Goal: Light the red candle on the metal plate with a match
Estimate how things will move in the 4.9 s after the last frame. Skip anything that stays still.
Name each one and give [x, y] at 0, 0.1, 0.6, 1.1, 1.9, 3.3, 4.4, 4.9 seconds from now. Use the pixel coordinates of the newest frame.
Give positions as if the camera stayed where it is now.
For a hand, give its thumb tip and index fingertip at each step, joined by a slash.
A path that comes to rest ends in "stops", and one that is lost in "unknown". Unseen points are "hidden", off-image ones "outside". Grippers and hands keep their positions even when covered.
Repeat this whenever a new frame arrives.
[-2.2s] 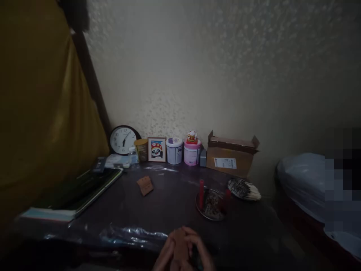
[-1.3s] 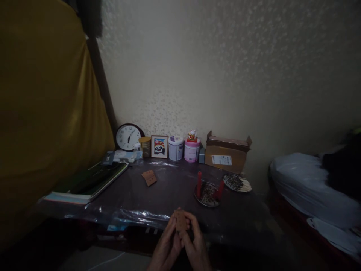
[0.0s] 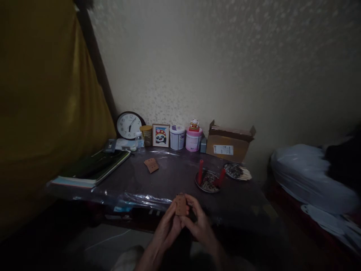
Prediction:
brown matchbox: [181, 205] [182, 208] [187, 219] [184, 220] [186, 225] [185, 221] [188, 219] [187, 215]
left hand: [177, 203]/[182, 197] [178, 205]/[184, 200] [182, 212]/[190, 209] [182, 213]/[190, 214] [184, 217]/[192, 219] [182, 214]/[188, 206] [184, 216]/[187, 204] [183, 212]/[186, 201]
right hand: [183, 214]/[184, 197] [187, 209]/[186, 199] [194, 205]/[195, 208] [194, 211]/[195, 213] [194, 219]/[191, 221] [201, 212]/[197, 213] [202, 211]/[196, 211] [199, 213]/[194, 210]

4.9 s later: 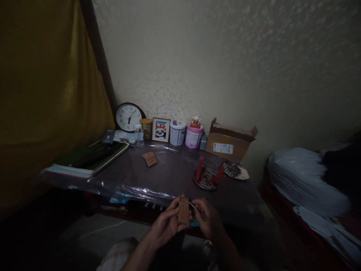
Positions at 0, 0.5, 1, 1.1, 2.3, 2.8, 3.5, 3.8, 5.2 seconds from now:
brown matchbox: [184, 211] [182, 208] [181, 205] [181, 206] [185, 204] [185, 204] [185, 205] [185, 204] [183, 203]
wooden matchstick: [192, 205] [192, 198] [191, 193] [191, 193] [194, 192] [194, 192] [193, 191] [193, 192] hidden
right hand: [196, 209]/[191, 205] [193, 205]/[189, 205] [184, 216]/[185, 198] [184, 215]/[186, 197] [188, 211]/[189, 197] [188, 211]/[189, 197] [188, 211]/[189, 197] [188, 211]/[189, 197] [200, 201]/[197, 199]

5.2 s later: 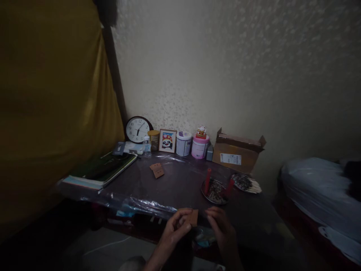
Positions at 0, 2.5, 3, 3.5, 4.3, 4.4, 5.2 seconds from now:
brown matchbox: [192, 218] hidden hidden [183, 230] [185, 230] [185, 229] [185, 226]

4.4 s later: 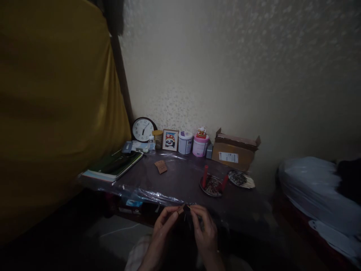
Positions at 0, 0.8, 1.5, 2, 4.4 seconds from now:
brown matchbox: [182, 211] [182, 209] [184, 210] [183, 207] [165, 213]
wooden matchstick: [188, 209] [189, 208] [190, 207] hidden [210, 192]
left hand: [176, 214]/[179, 211] [177, 213]/[179, 209] [178, 214]/[181, 210] [178, 211]/[180, 208] [158, 217]/[160, 211]
right hand: [195, 214]/[191, 212] [200, 209]/[198, 209] [196, 214]/[193, 211] [197, 213]/[193, 209] [220, 194]/[222, 188]

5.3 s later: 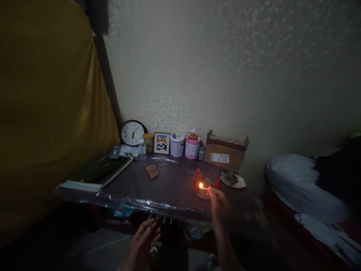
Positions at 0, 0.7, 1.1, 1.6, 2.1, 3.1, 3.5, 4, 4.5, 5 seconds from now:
wooden matchstick: [205, 187] [205, 183] [205, 182] [208, 173] [208, 168] [203, 169] stops
right hand: [211, 190]/[209, 190] [210, 186]/[210, 186] [210, 185]/[211, 184] [214, 178]/[214, 177] [214, 171]/[213, 173] [208, 171]/[207, 172] stops

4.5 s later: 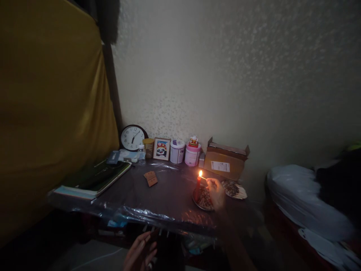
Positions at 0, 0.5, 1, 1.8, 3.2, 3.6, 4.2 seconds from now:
wooden matchstick: [204, 178] [204, 178] [192, 193] [201, 221] [241, 193] stops
right hand: [208, 180]/[207, 181] [208, 179]/[206, 181] [200, 190]/[201, 197] [207, 219]/[207, 223] [244, 191]/[244, 194] [252, 191]/[250, 193] [174, 231]/[172, 238]

